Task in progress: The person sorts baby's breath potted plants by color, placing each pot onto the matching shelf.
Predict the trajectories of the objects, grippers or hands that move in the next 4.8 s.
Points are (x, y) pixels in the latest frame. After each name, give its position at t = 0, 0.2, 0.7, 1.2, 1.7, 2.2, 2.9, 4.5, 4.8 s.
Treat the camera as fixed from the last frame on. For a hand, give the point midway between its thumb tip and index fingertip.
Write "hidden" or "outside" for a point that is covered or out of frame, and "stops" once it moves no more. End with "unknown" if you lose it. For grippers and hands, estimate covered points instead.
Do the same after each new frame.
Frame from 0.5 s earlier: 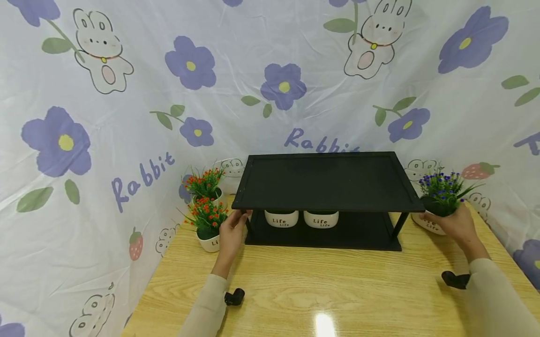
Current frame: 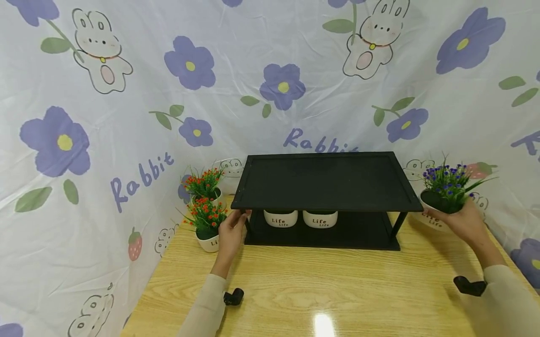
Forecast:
purple baby's breath in white pot: (444, 198) (448, 198) (451, 202) (444, 217) (423, 229) (397, 237) (372, 248) hidden (362, 220)
right hand: (432, 197) (442, 199) (446, 206) (430, 216) (410, 241) (387, 237) (365, 247) unknown

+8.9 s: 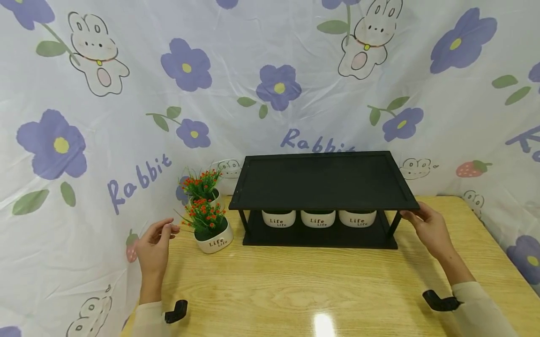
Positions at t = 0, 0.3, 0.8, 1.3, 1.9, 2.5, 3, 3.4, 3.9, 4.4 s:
orange baby's breath in white pot: (209, 227) (209, 227) (211, 227) (210, 226) (196, 210) (214, 168) (272, 153) (313, 146) (346, 146) (358, 150)
left hand: (167, 220) (174, 229) (196, 233) (201, 233) (188, 218) (205, 176) (256, 160) (294, 153) (327, 154) (340, 158)

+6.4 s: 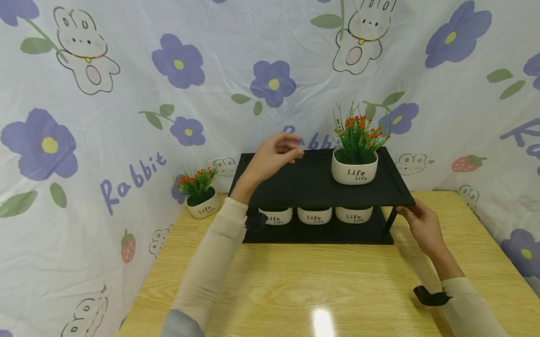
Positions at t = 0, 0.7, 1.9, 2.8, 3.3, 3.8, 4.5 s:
left hand: (293, 148) (220, 157) (175, 193) (193, 201) (196, 203) (199, 203) (193, 194)

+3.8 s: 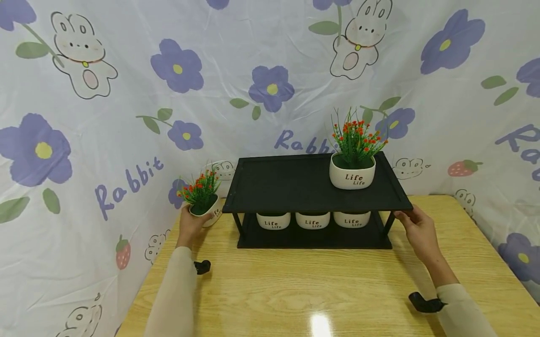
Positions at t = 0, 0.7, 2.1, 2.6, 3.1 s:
orange baby's breath in white pot: (202, 202) (198, 193) (246, 156) (273, 157) (281, 167)
left hand: (196, 207) (190, 198) (235, 163) (260, 164) (266, 169)

